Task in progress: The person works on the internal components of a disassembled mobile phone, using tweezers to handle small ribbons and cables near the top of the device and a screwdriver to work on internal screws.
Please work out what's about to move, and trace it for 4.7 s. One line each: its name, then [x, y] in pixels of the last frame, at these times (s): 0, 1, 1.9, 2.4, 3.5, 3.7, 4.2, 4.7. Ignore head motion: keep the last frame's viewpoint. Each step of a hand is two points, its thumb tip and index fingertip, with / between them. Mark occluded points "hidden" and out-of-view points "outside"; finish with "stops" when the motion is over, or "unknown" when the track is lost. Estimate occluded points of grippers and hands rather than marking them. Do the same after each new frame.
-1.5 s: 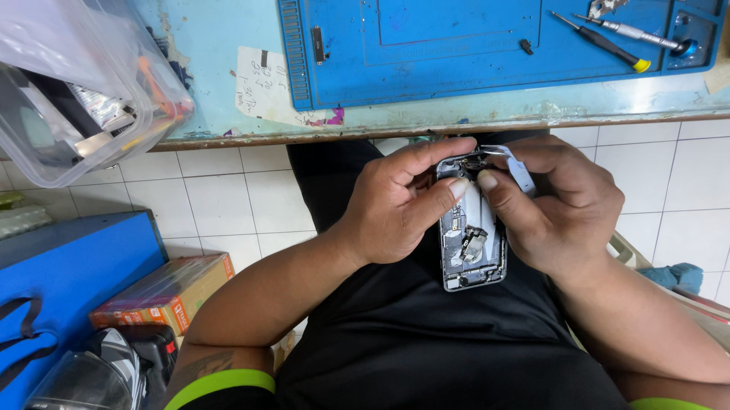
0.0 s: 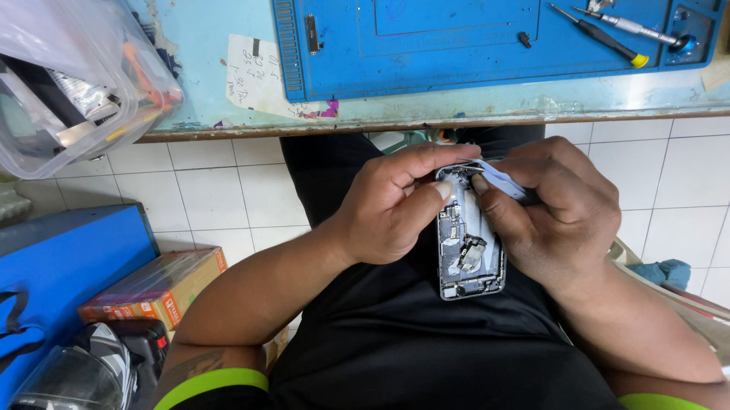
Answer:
opened phone chassis: [470, 232] [470, 230] [466, 230] [470, 238] [463, 190] [399, 160] [367, 136] [370, 130]
pale blue tweezers: [500, 180] [490, 168] [499, 136] [513, 141] [553, 101] [519, 118] [488, 130] [479, 141]
left hand: [444, 189]/[475, 152] [446, 177]/[468, 138] [448, 175]/[464, 140] [453, 187]/[468, 146] [451, 284]/[440, 125] [461, 241]/[435, 115] [429, 157]/[419, 114] [429, 157]/[429, 131]
right hand: [481, 178]/[500, 172] [477, 175]/[488, 159] [476, 172]/[479, 147] [484, 174]/[493, 144] [509, 125]/[515, 121] [479, 132]/[487, 131] [469, 160]/[465, 148] [460, 162]/[458, 151]

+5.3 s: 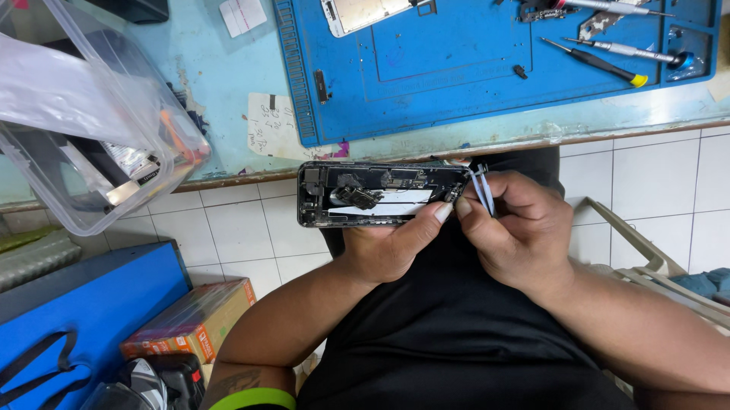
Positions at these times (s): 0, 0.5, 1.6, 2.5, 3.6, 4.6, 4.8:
opened phone chassis: [382, 195] [386, 207] [383, 167] [413, 164] [383, 187] [381, 202] [382, 204]
pale blue tweezers: [482, 190] [479, 199] [482, 194] [470, 201] [488, 189] [474, 184] [474, 186]
left hand: [443, 210]/[440, 188] [447, 211]/[449, 192] [437, 202]/[432, 181] [413, 196]/[441, 186] [443, 207]/[446, 185] [436, 201]/[441, 184] [434, 201]/[441, 185]
right hand: [466, 206]/[469, 202] [464, 204]/[469, 202] [463, 209]/[461, 202] [445, 220]/[458, 211] [468, 204]/[467, 196] [449, 203]/[459, 199] [450, 201]/[460, 199]

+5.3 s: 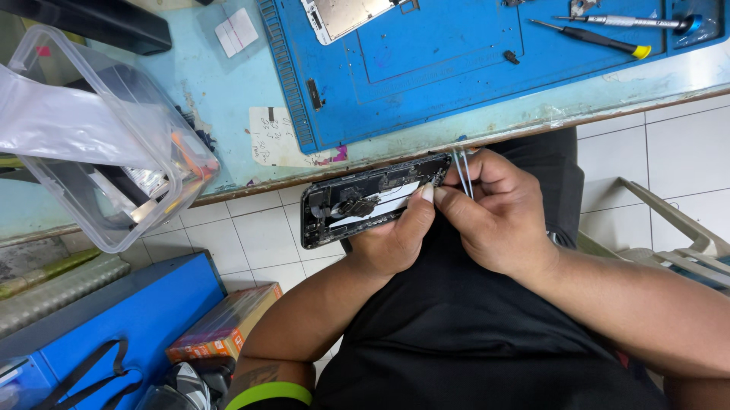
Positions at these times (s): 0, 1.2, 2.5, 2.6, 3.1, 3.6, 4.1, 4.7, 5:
opened phone chassis: [374, 199] [377, 192] [375, 117] [377, 120] [379, 125] [380, 121] [368, 127] [361, 125] [362, 123]
pale blue tweezers: [463, 173] [457, 162] [407, 108] [407, 107] [403, 107] [405, 110] [537, 72] outside outside
left hand: [427, 194]/[428, 181] [423, 184]/[423, 153] [393, 122]/[391, 110] [393, 122]/[388, 104] [392, 123]/[387, 104] [392, 125]/[386, 104] [393, 125]/[393, 104] [392, 133]/[391, 117] [391, 136]/[390, 119]
right hand: [440, 192]/[448, 190] [446, 184]/[440, 177] [452, 140]/[436, 116] [453, 141]/[437, 115] [448, 137]/[436, 117] [450, 137]/[437, 117] [574, 99]/[578, 83] [710, 20]/[710, 20] [707, 28]/[704, 13]

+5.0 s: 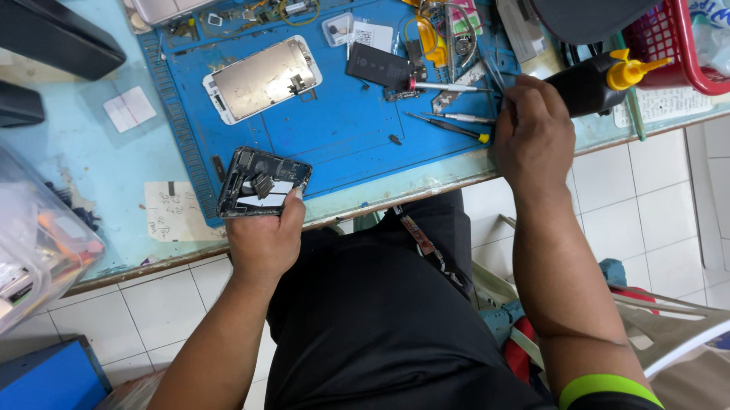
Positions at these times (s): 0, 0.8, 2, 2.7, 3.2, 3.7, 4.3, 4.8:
opened phone chassis: [265, 183] [269, 182] [270, 185] [270, 186] [275, 181] [284, 194] [278, 205] [274, 206]
pale blue tweezers: [495, 75] [471, 77] stops
silver screwdriver with blue cap: [465, 117] [465, 117] [457, 105] [499, 139] [501, 117] [482, 120] [425, 136] [419, 136]
right hand: [513, 107]/[508, 98] [484, 113]/[489, 112] [479, 110]/[492, 104] [509, 131]/[526, 120] [487, 138]/[493, 121] [464, 137]/[504, 110] [411, 151]/[454, 108] [405, 156]/[443, 109]

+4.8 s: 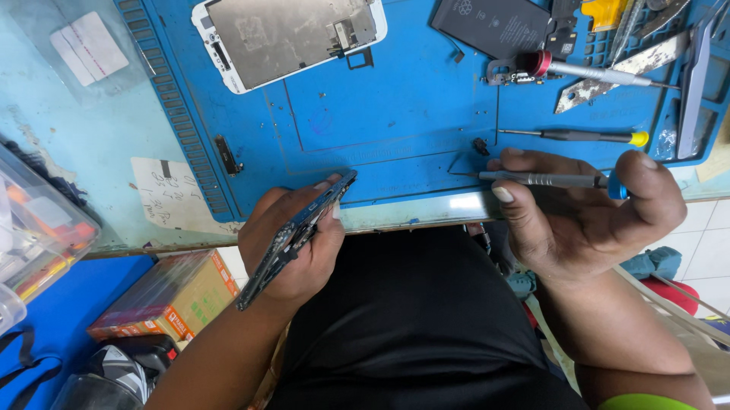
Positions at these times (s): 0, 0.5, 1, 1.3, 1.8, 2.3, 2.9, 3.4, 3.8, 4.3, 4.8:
opened phone chassis: [294, 237] [295, 235] [294, 234] [295, 234] [293, 232] [292, 230] [297, 245] [316, 233] [315, 227] [298, 247] [284, 234]
silver screwdriver with blue cap: [545, 180] [539, 180] [538, 185] [537, 196] [535, 198] [540, 193] [544, 203] [576, 225] [583, 234] [580, 215] [580, 49]
left hand: [329, 204]/[322, 184] [331, 204]/[325, 186] [330, 204]/[326, 185] [330, 205]/[326, 184] [328, 206]/[326, 180] [327, 205]/[324, 179] [325, 203]/[315, 185] [330, 221]/[314, 174] [311, 224]/[310, 176] [307, 230]/[299, 188] [304, 215]/[299, 208]
right hand: [503, 185]/[622, 165] [501, 186]/[618, 161] [499, 190]/[614, 174] [500, 194]/[616, 192] [501, 197]/[611, 200] [505, 192]/[622, 184] [513, 207]/[619, 204] [567, 228]/[697, 253] [576, 237]/[729, 280] [571, 226]/outside [628, 83]/[620, 61]

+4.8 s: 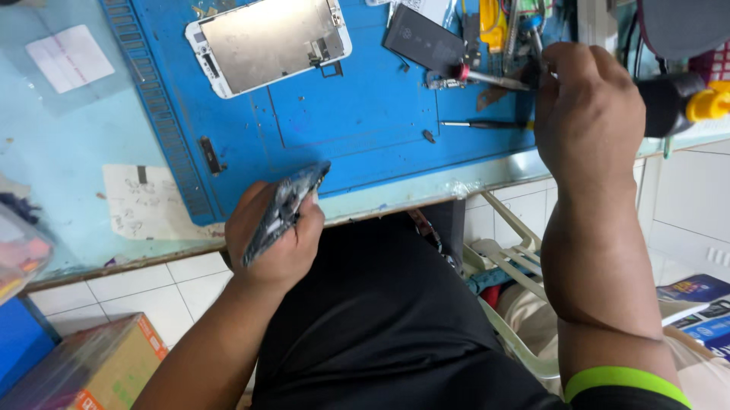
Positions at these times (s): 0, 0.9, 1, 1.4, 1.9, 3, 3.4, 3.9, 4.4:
opened phone chassis: [285, 211] [324, 166] [323, 160] [333, 171] [333, 177] [323, 136] stops
silver screwdriver with blue cap: [537, 43] [592, 83] stops
silver screwdriver with red cap: [497, 80] [527, 137] [534, 123] [512, 121] [511, 124] [432, 134] [423, 136] [421, 140] [427, 139]
left hand: [306, 191]/[304, 182] [342, 185]/[337, 174] [340, 181]/[337, 174] [344, 178]/[342, 162] [346, 178]/[343, 166] [343, 177]/[337, 167] stops
right hand: [556, 81]/[553, 63] [503, 149]/[605, 129] [501, 144]/[604, 121] [472, 145]/[579, 108] [475, 143]/[580, 108] [400, 162]/[481, 125] [393, 158]/[471, 125] [387, 159]/[469, 133] [394, 160]/[477, 130]

